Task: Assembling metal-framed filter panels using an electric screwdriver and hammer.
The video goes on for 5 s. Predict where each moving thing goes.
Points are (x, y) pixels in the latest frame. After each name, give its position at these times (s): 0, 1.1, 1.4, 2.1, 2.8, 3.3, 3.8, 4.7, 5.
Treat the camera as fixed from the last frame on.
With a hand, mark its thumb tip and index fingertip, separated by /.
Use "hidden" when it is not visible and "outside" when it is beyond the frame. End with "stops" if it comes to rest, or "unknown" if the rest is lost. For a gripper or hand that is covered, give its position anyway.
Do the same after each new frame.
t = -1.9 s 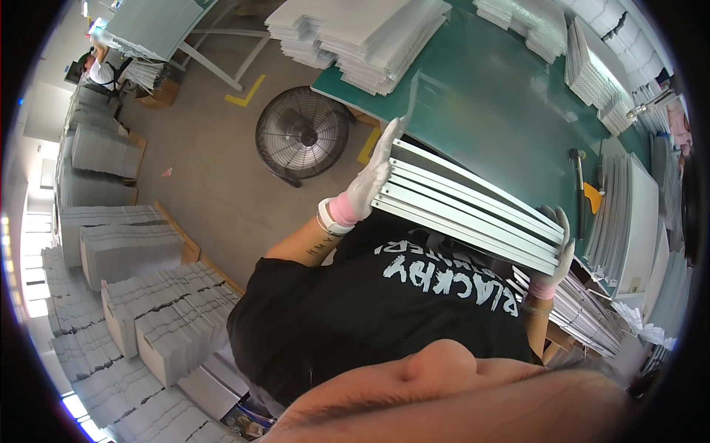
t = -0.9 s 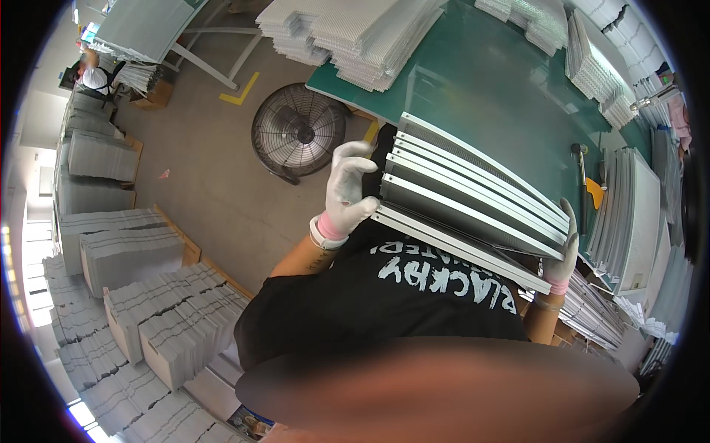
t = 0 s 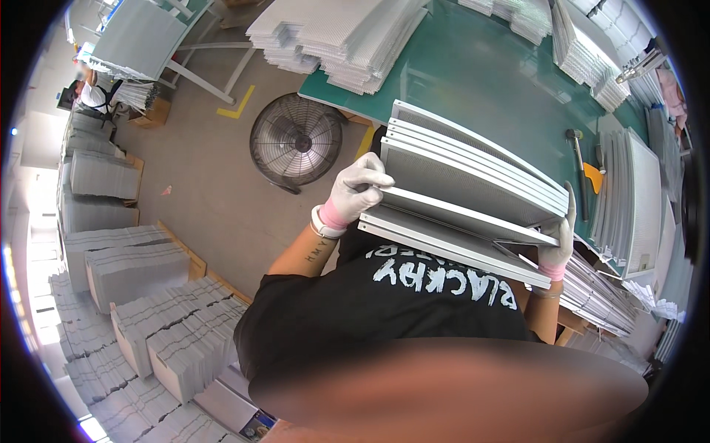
orange electric screwdriver with screw feeder: (643, 64) (643, 64) (643, 64) (643, 64) hidden hidden hidden (535, 86) (517, 86)
stack of metal-framed filter panels: (472, 194) (478, 162) (482, 155) (469, 198) (466, 215) (457, 204) (453, 212) stops
left hand: (383, 192)/(391, 182) (378, 177)/(390, 108) (413, 150)/(385, 82) (394, 188)/(396, 133) (370, 182)/(390, 185) (376, 163)/(408, 139) (392, 146)/(413, 167) (397, 186)/(433, 166) (394, 169)/(436, 151)
right hand: (566, 219)/(566, 183) (575, 180)/(554, 163) (585, 191)/(563, 164) (545, 247)/(553, 210) unknown

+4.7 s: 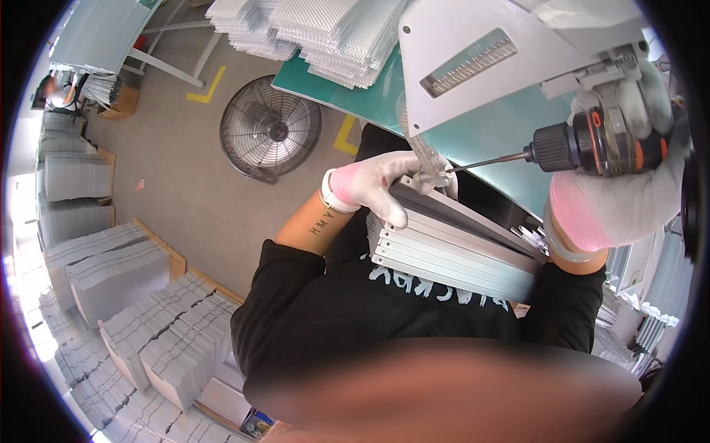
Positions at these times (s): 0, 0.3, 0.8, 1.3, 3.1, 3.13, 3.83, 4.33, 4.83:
orange electric screwdriver with screw feeder: (588, 127) (569, 122) (574, 126) (559, 127) (634, 99) (636, 100) (630, 87) (652, 130) (646, 135)
metal-framed mesh filter panel: (472, 219) (470, 220) (471, 219) (466, 214) (513, 164) stops
metal-framed mesh filter panel: hidden hidden hidden hidden (479, 179) (480, 179) (487, 191) (491, 179) (492, 189)
left hand: (401, 222)/(443, 190) (397, 197)/(448, 173) (400, 188)/(443, 183) (403, 188)/(428, 179) (421, 126)/(414, 89) (424, 126)/(418, 90) (428, 143)/(422, 141) (435, 186)/(423, 134) (416, 161)/(406, 112)
right hand: (676, 133)/(655, 136) (667, 126)/(642, 118) (673, 127)/(643, 123) (552, 122)/(566, 31) unknown

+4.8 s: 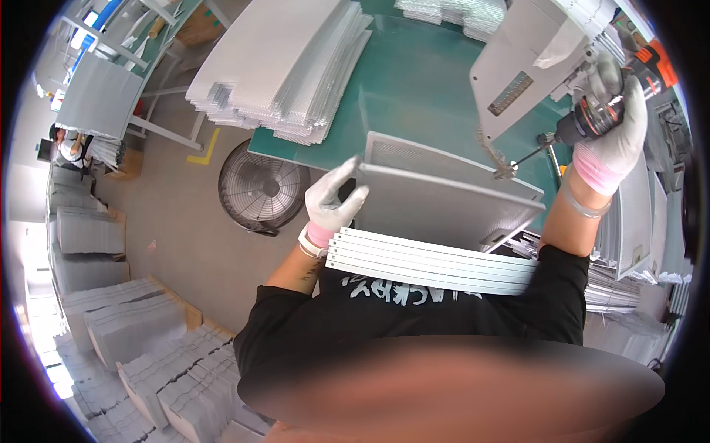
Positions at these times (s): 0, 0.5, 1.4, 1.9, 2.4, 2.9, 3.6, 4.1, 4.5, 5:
orange electric screwdriver with screw feeder: (588, 100) (573, 120) (570, 124) (454, 120) (447, 107) (427, 112) (404, 108) (509, 56) (521, 67) (442, 128)
metal-framed mesh filter panel: (444, 208) (445, 232) (438, 240) (437, 237) (435, 235) (429, 235) (430, 236) (403, 209) stops
left hand: (370, 197)/(351, 157) (376, 223)/(384, 220) (380, 236)/(396, 234) (397, 227)/(411, 225) (403, 225)/(416, 225) (404, 227)/(419, 225) (405, 225)/(419, 224) (350, 221)/(372, 180) (339, 241)/(380, 238) (353, 226)/(380, 224)
right hand: (629, 80)/(615, 45) (635, 106)/(616, 71) (642, 116)/(610, 66) (540, 52)/(489, 38) (486, 56)/(441, 38) (392, 116)/(401, 40) (380, 133)/(383, 70) unknown

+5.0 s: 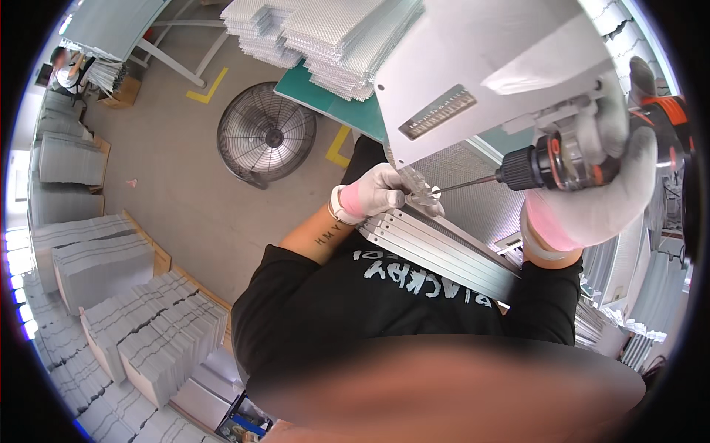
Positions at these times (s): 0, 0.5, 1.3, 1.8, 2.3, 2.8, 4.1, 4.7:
orange electric screwdriver with screw feeder: (560, 138) (551, 132) (528, 115) (573, 102) (627, 138) (622, 139) (544, 128) (547, 129)
metal-framed mesh filter panel: (464, 236) (462, 236) (459, 234) (466, 231) (475, 224) (487, 211) (477, 208) (477, 208)
metal-framed mesh filter panel: hidden hidden hidden hidden (470, 244) (469, 235) stops
left hand: (395, 199)/(420, 203) (396, 198)/(425, 196) (393, 198)/(431, 184) (387, 188)/(423, 183) (377, 216)/(412, 201) (403, 204)/(412, 194) (406, 207)/(422, 197) (412, 203)/(424, 201)
right hand: (652, 146)/(619, 95) (563, 142)/(560, 70) (462, 149)/(494, 100) (626, 98)/(605, 47) (675, 131)/(663, 97) unknown

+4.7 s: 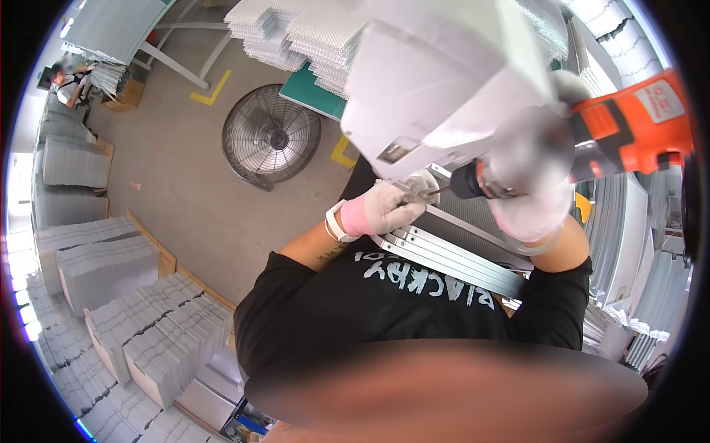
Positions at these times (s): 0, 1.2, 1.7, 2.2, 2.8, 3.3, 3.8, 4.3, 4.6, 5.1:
orange electric screwdriver with screw feeder: (549, 133) (575, 102) (639, 220) (633, 172) (580, 133) (561, 129) (539, 125) (537, 130) stops
metal-framed mesh filter panel: (468, 235) (475, 239) (463, 209) (448, 179) stops
metal-framed mesh filter panel: hidden hidden hidden (461, 229) (461, 227) (461, 228) (456, 231) (452, 238) stops
left hand: (417, 205)/(429, 202) (410, 204)/(430, 185) (378, 225)/(419, 204) (397, 197)/(420, 210) (412, 206)/(436, 183) (416, 206)/(427, 189) (418, 214)/(428, 193) (422, 218)/(436, 205) (420, 222)/(429, 209) (420, 230)/(439, 216)
right hand: (528, 145)/(549, 61) (577, 95)/(584, 78) unknown

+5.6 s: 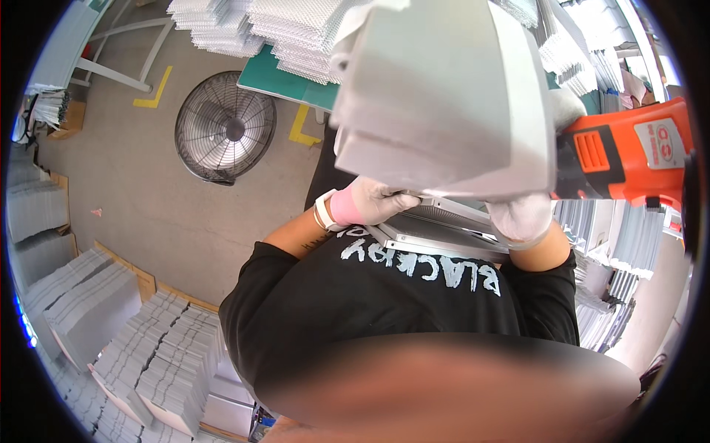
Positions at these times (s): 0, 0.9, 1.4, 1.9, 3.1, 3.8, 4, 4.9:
orange electric screwdriver with screw feeder: (566, 150) (598, 103) (621, 109) (616, 140) (596, 129) (540, 125) (541, 130) (598, 100)
metal-framed mesh filter panel: (455, 219) (473, 203) (497, 192) stops
metal-framed mesh filter panel: hidden (458, 225) (471, 220) (473, 221) (467, 216) (456, 218) (455, 218) (474, 217)
left hand: (413, 204)/(426, 192) (410, 188)/(419, 138) (406, 209)/(413, 192) (414, 202)/(420, 202) (430, 199)/(442, 199) (431, 199)/(443, 205) (433, 200)/(444, 202) (430, 200)/(446, 183)
right hand: (503, 144)/(495, 145) (640, 109)/(636, 83) (669, 113)/(663, 85) (655, 154)/(646, 117) (657, 123)/(635, 98) (511, 141)/(532, 79) (500, 149)/(521, 91) (650, 113)/(635, 61)

